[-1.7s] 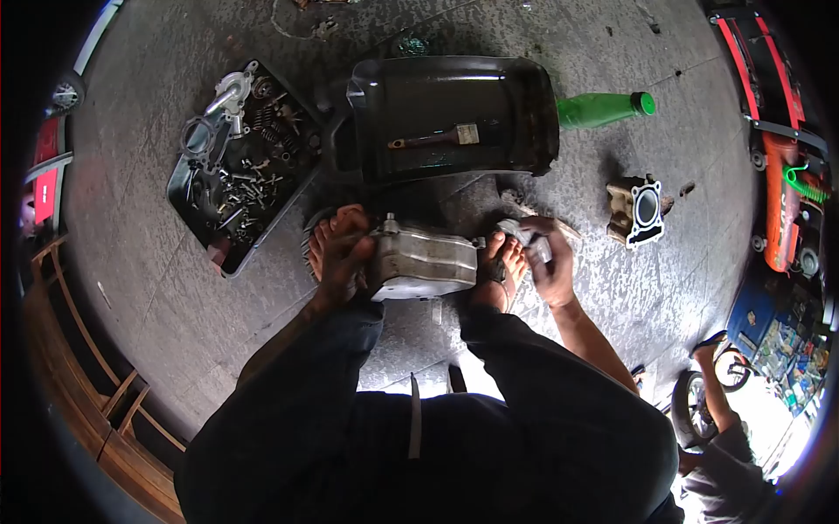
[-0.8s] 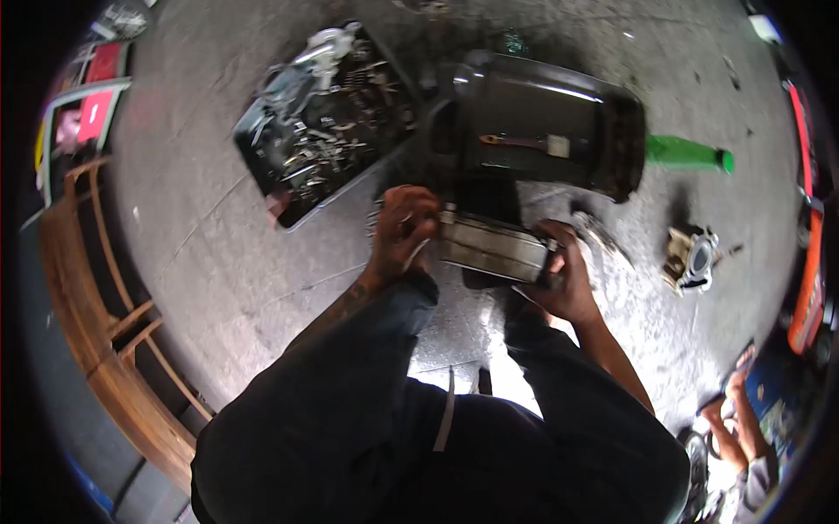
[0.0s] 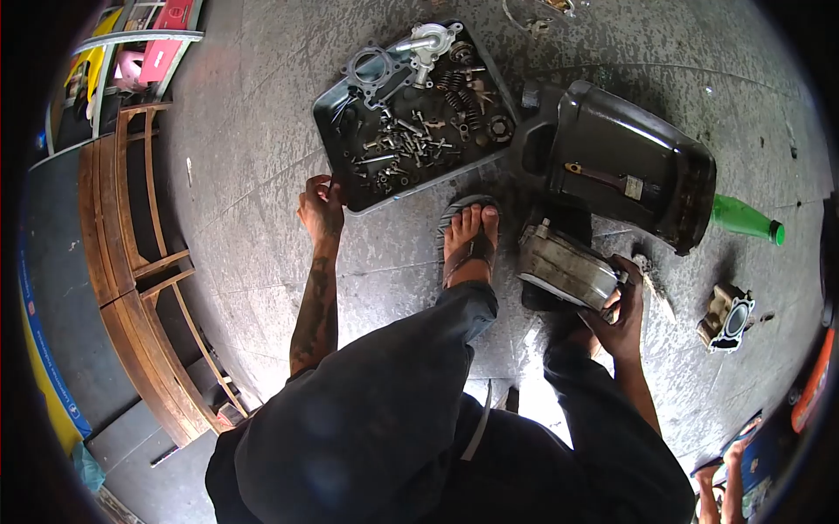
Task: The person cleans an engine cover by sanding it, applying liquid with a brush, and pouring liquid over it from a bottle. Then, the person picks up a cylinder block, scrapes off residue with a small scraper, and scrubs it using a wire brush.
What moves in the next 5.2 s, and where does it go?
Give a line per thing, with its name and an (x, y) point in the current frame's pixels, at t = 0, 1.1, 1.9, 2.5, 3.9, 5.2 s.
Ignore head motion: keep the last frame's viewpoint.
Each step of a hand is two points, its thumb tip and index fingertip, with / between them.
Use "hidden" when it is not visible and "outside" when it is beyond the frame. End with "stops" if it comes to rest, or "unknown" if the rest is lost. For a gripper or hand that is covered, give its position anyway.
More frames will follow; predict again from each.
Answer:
silver metal engine cover: (569, 266) (579, 254) (609, 260) (609, 254) (607, 275) (613, 279)
reddish-brown sandpaper piece: (337, 193) hidden (545, 294) (566, 304) (648, 271) (646, 280)
left hand: (339, 188)/(326, 177) (532, 236)/(544, 193) (575, 258)/(568, 252) (573, 255)/(570, 240) (582, 296)/(575, 272) (587, 302)/(577, 276)
right hand: (582, 313)/(616, 259) (597, 299)/(628, 244) (553, 334)/(571, 318) (588, 322)/(608, 319) (646, 297)/(647, 274) (642, 309)/(646, 284)

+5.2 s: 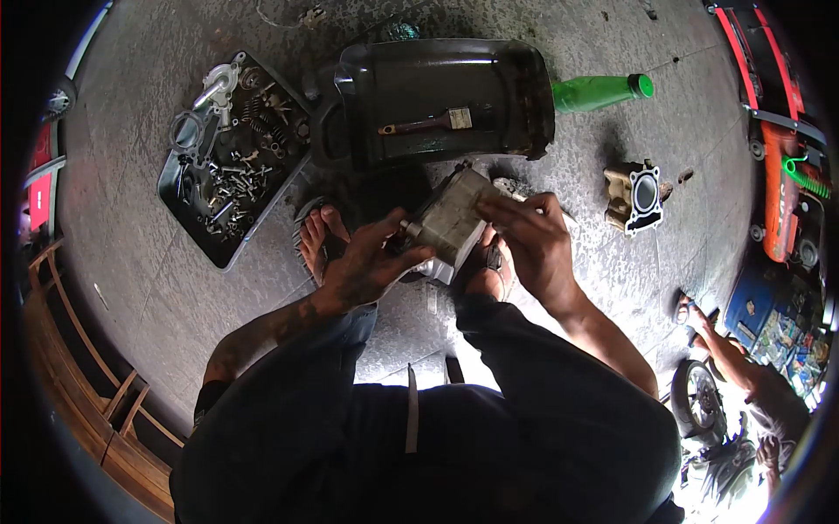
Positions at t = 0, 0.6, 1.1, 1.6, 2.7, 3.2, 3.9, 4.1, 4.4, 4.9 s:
silver metal engine cover: (454, 220) (453, 221) (448, 222) (451, 222) (419, 191) (376, 167) (333, 173) (323, 171) (313, 163) (321, 126)
reddish-brown sandpaper piece: (486, 204) (474, 222) (498, 207) (485, 222) (486, 231) (439, 262) (531, 183) hidden hidden hidden
paintbrush with yellow-tipped handle: (427, 124) (427, 124) (427, 124) (427, 124) (427, 124) (427, 124) (427, 124) (427, 124) (440, 107) (444, 84)
left hand: (432, 255)/(416, 234) (430, 265)/(416, 232) (426, 263)/(414, 233) (428, 258)/(416, 234) (400, 261)/(372, 237) (351, 230)/(336, 216) (287, 195)/(282, 176) (270, 201)/(272, 185) (261, 216)/(259, 177) (293, 132)/(259, 149)
right hand: (503, 235)/(489, 208) (494, 249)/(476, 228) (507, 235)/(493, 221) (504, 244)/(491, 241) (498, 240)/(481, 176) (453, 288)/(428, 265) (531, 179)/(526, 174) (534, 194)/(529, 188) (437, 121)/(422, 111) (450, 107)/(454, 81)

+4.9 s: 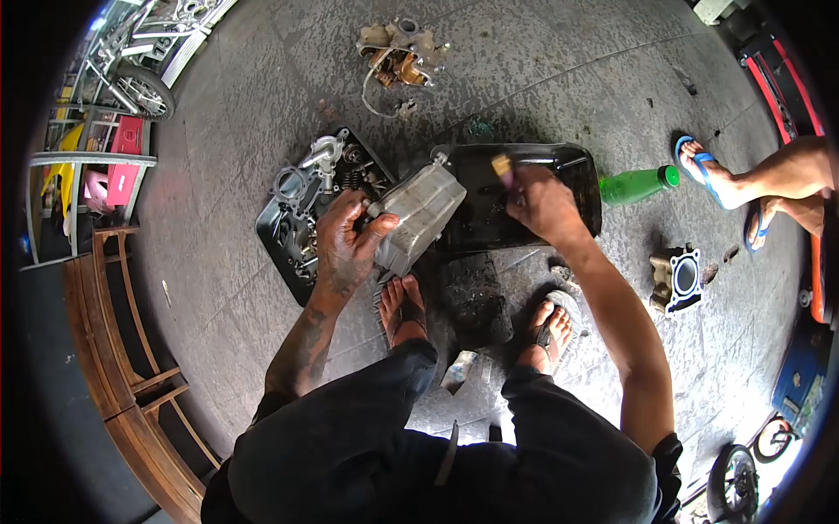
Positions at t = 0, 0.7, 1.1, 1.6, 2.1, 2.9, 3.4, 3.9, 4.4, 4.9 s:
silver metal engine cover: (417, 214) (441, 196) (446, 198) (445, 205) (436, 213) (417, 207) (422, 211) (434, 201) (453, 195) (459, 193)
paintbrush with yellow-tipped handle: (511, 183) (546, 169) (550, 166) (542, 172) (546, 170) (576, 218) (576, 225) stops
green plastic bottle: (637, 185) (637, 185) (637, 185) (637, 185) (637, 185) (637, 185) (636, 179) (601, 182) (589, 180) (598, 181)
left hand: (396, 214)/(369, 221) (457, 196)/(423, 183) (460, 203)/(426, 191) (457, 205)/(427, 187) (445, 205)/(417, 200) (409, 195)/(384, 191) (415, 201)/(393, 199) (439, 195)/(410, 181) (458, 192)/(425, 181) (466, 193)/(429, 182)
right hand: (516, 203)/(520, 181) (533, 166)/(533, 160) (540, 163)/(542, 155) (530, 171)/(532, 165) (535, 171)/(539, 169) (594, 197)/(607, 191) (613, 198)/(635, 178) (641, 220)/(646, 158) (637, 208)/(635, 156) (644, 202)/(643, 159)

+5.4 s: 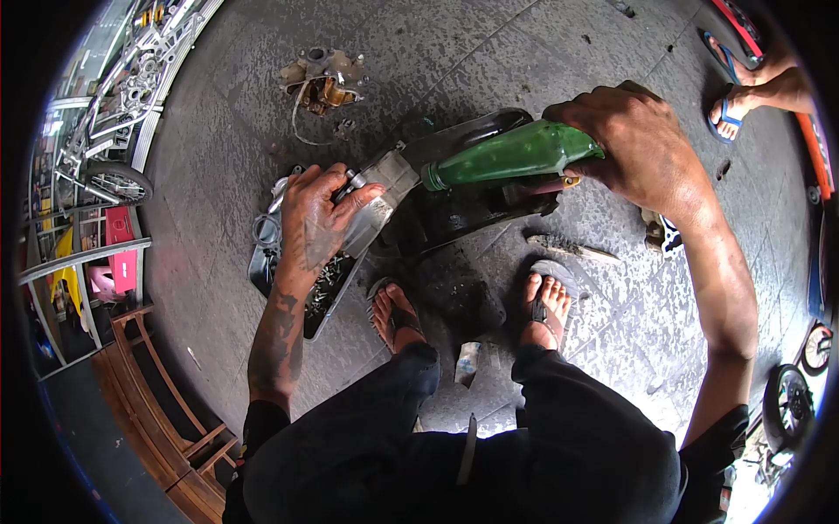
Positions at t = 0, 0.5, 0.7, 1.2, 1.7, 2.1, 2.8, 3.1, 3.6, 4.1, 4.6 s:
silver metal engine cover: (376, 199) (377, 196) (379, 198) (374, 197) (374, 239) (390, 200) (271, 281) (272, 274) (272, 275) (259, 280) (259, 280)
green plastic bottle: (514, 155) (522, 160) (518, 159) (522, 159) (622, 118) (654, 153) (654, 157) (651, 154) (636, 130) (603, 120) (594, 117)
engine cylinder block: (661, 232) (661, 232) (661, 232) (661, 232) (661, 232) (661, 232) (661, 232) (661, 232) (661, 232) (661, 232) (688, 227)
left hand: (381, 191)/(347, 194) (379, 189)/(347, 194) (383, 189)/(352, 190) (366, 188)/(333, 196) (311, 304)/(295, 254) (327, 214)/(321, 219) (233, 301)/(247, 295) (232, 293)/(248, 288) (231, 295)/(248, 284) (251, 312)/(247, 299) (393, 298)/(406, 280)
right hand: (579, 164)/(556, 112) (579, 177)/(565, 128) (575, 177)/(562, 124) (569, 197)/(567, 139) (602, 171)/(622, 150) (623, 160)/(641, 152) (628, 150)/(650, 151) (623, 148)/(647, 149) (607, 138)/(631, 132) (577, 143)/(604, 128) (649, 221)/(690, 168)

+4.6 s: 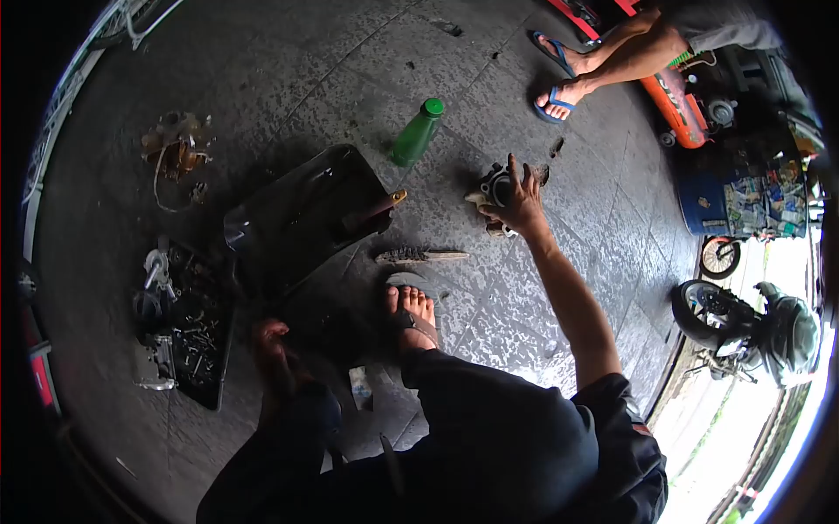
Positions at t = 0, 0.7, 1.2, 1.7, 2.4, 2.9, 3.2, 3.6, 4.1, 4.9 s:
engine cylinder block: (498, 198) (448, 281) (332, 353) (324, 356) (272, 378) (308, 355) (314, 353) (309, 351) (319, 339) (313, 332)
small metal scraper: hidden hidden hidden hidden hidden hidden hidden (390, 374) (388, 372) (404, 354)
left hand: (271, 343)/(278, 323) (330, 331)/(325, 298) (336, 380)/(293, 315) (301, 366)/(283, 335) (244, 403)/(251, 378) (288, 372)/(276, 341) (292, 365)/(280, 337) (282, 365)/(282, 336) (296, 344)/(292, 304) (281, 327)/(272, 308)
right hand: (485, 210)/(514, 154) (454, 281)/(470, 211) (325, 372)/(291, 302) (403, 280)/(393, 266) (636, 362)/(639, 340) (444, 447)/(432, 438) (383, 384)/(384, 370) (391, 379)/(391, 365) (396, 379)/(389, 370) (406, 356)/(408, 345)

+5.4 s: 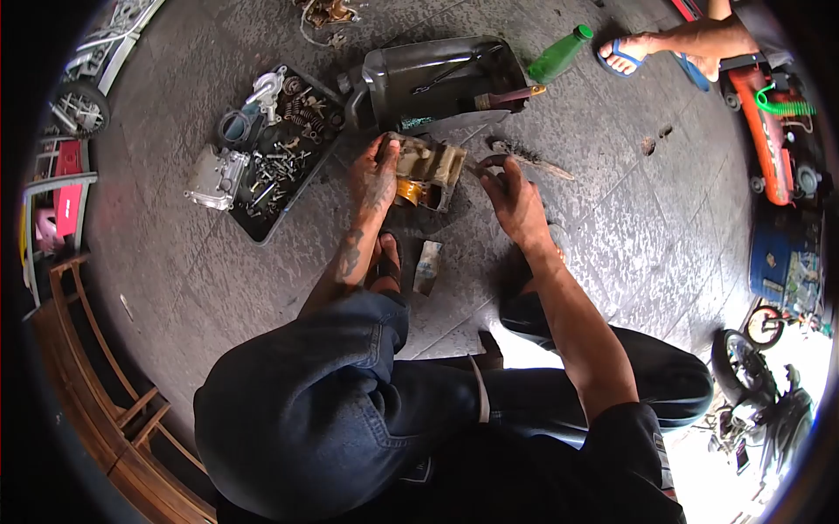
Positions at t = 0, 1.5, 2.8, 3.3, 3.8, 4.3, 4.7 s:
engine cylinder block: (425, 173) (426, 172) (429, 176) (444, 178) (449, 183) (454, 189) hidden
small metal scraper: (477, 169) (473, 169) (475, 170) (483, 181) (488, 210) (487, 212) (488, 219)
left hand: (395, 137)/(389, 135) (394, 142)/(388, 137) (397, 144)/(397, 139) (425, 148)/(414, 132) (429, 155)/(421, 137) (436, 162)/(428, 140) unknown
right hand: (487, 177)/(491, 165) (476, 177)/(477, 171) (482, 176)/(484, 169) (490, 186)/(491, 179) (488, 211)/(489, 206) (489, 217)/(489, 209) (492, 223)/(493, 217)

